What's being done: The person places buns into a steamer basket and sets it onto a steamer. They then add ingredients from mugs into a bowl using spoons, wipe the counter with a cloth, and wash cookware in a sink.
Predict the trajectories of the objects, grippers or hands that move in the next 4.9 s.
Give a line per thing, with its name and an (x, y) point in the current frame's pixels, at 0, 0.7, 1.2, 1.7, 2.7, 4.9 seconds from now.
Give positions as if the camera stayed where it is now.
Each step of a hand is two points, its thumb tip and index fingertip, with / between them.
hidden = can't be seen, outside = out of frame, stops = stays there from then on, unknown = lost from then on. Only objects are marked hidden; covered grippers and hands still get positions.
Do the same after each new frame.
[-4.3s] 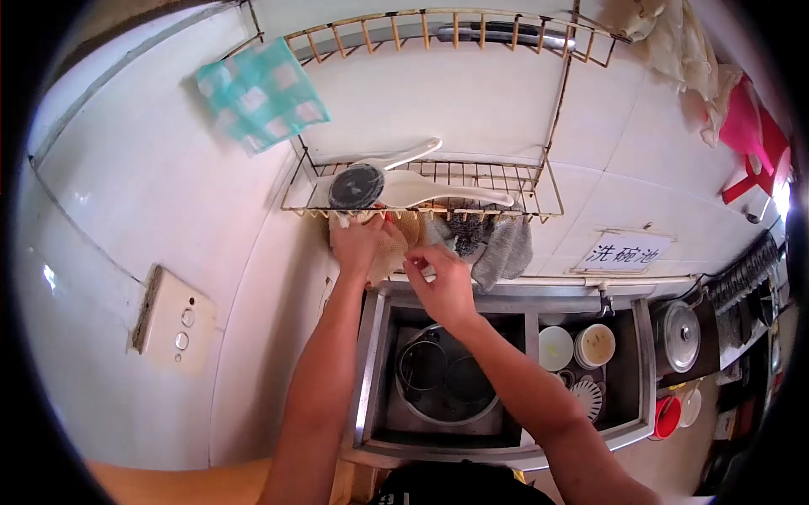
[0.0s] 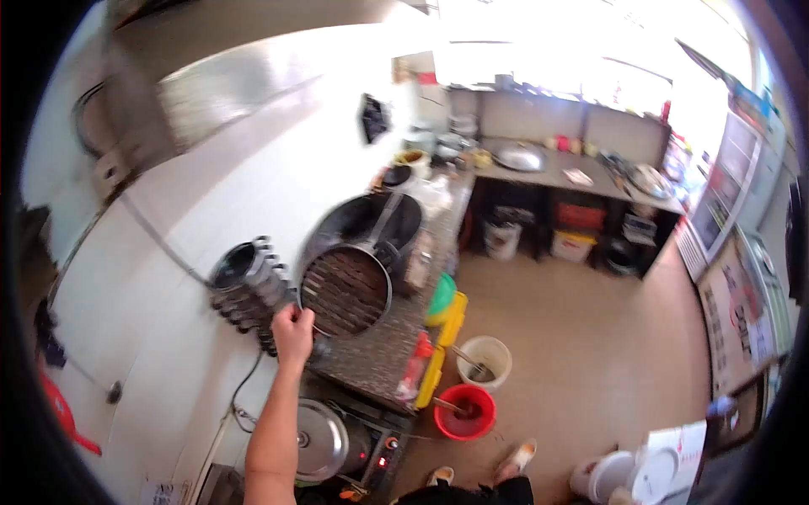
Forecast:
round black steamer basket: hidden (687, 334) (719, 299) (748, 301) (766, 269) hidden
round mesh steamer liner: hidden (691, 326) (734, 266) (766, 268) (778, 246) hidden

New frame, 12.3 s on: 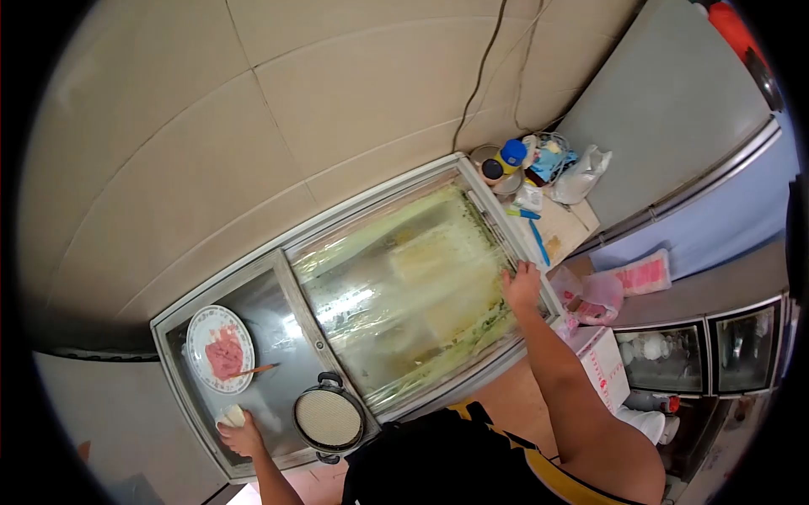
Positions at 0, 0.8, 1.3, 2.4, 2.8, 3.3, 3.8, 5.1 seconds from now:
round black steamer basket: (329, 418) (328, 411) (319, 405) (316, 401) (313, 394) (312, 385) (315, 380) (303, 374)
sliding glass freezer lid: (411, 297) (404, 292) (365, 309) (320, 270) stops
red and clear plastic bun bag: hidden hidden (406, 245) (394, 236) (391, 240) (378, 261) (384, 235) (378, 247)
left hand: (246, 412)/(216, 420) (370, 416)/(350, 384) (362, 408)/(347, 371) (342, 376)/(314, 354) (338, 364)/(309, 343) (335, 353)/(307, 329) (341, 341)/(315, 318) (372, 257)/(370, 262)
right hand: (504, 274)/(520, 264) (493, 267)/(513, 265) (404, 339)/(411, 328) (362, 279)/(365, 277) (359, 262)/(380, 248) (388, 246)/(399, 232) (368, 256)/(367, 258) (392, 260)/(401, 250)

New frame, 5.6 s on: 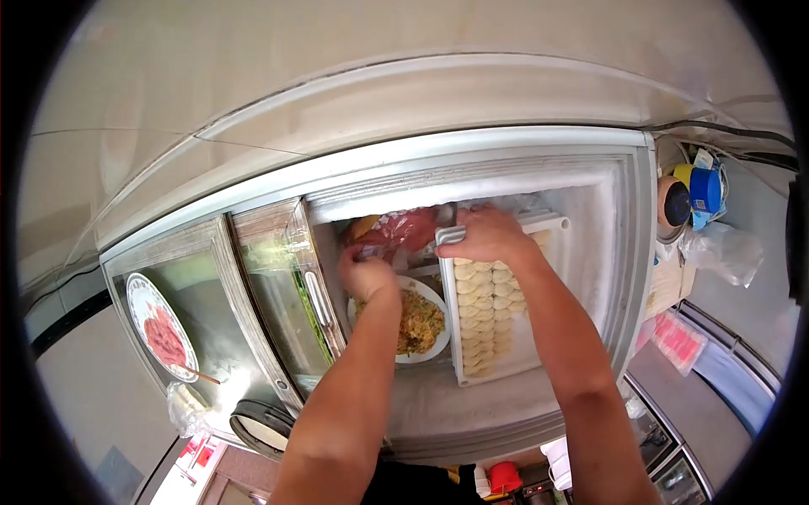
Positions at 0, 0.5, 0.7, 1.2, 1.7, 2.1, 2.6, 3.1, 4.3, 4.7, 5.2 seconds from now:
red and clear plastic bun bag: (402, 234) (405, 234) (416, 231) (418, 229) (419, 227) (397, 236) (414, 246) (415, 247) (407, 233) (412, 254) (404, 269)
left hand: (366, 256)/(360, 248) (374, 259)/(373, 237) (390, 247)/(392, 217) (374, 259)/(381, 217) (380, 272)/(392, 229) (411, 304)/(424, 252) (314, 453)/(309, 434) (316, 453)/(304, 430) (340, 459)/(334, 439) (334, 463)/(326, 441) (259, 466)/(244, 446)
right hand: (444, 255)/(466, 224) (442, 244)/(463, 223) (402, 276)/(398, 259) (412, 264)/(409, 251) (381, 254)/(383, 245) (376, 247)/(378, 237) (383, 243)/(385, 232) (385, 243)/(387, 231) (380, 244)/(385, 225) (407, 272)/(422, 247) (278, 496)/(256, 485)

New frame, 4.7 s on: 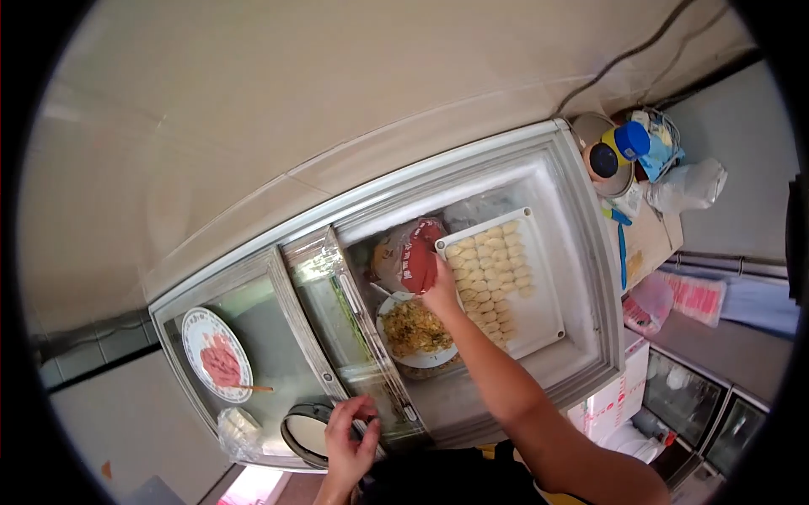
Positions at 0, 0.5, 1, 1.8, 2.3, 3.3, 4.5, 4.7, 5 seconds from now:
red and clear plastic bun bag: (412, 256) (409, 269) (409, 269) (434, 242) (423, 248) (432, 234) (373, 323) stops
handful of white buns: hidden (317, 457) (301, 450) (310, 435) (316, 437) (305, 444) (303, 453) (305, 455) (309, 459)
left hand: (373, 422)/(364, 396) (309, 461)/(294, 444) (307, 465)/(288, 451) (329, 457)/(308, 453) (315, 452)/(294, 446) (308, 461)/(291, 449) (326, 468)/(295, 448) stops
right hand: (413, 275)/(421, 255) (325, 473)/(304, 459) (380, 380)/(374, 361) (416, 271)/(417, 256) (399, 267)/(406, 246) (428, 256)/(426, 240) (332, 452)/(319, 447) (333, 456)/(321, 451) (317, 452)/(303, 445)

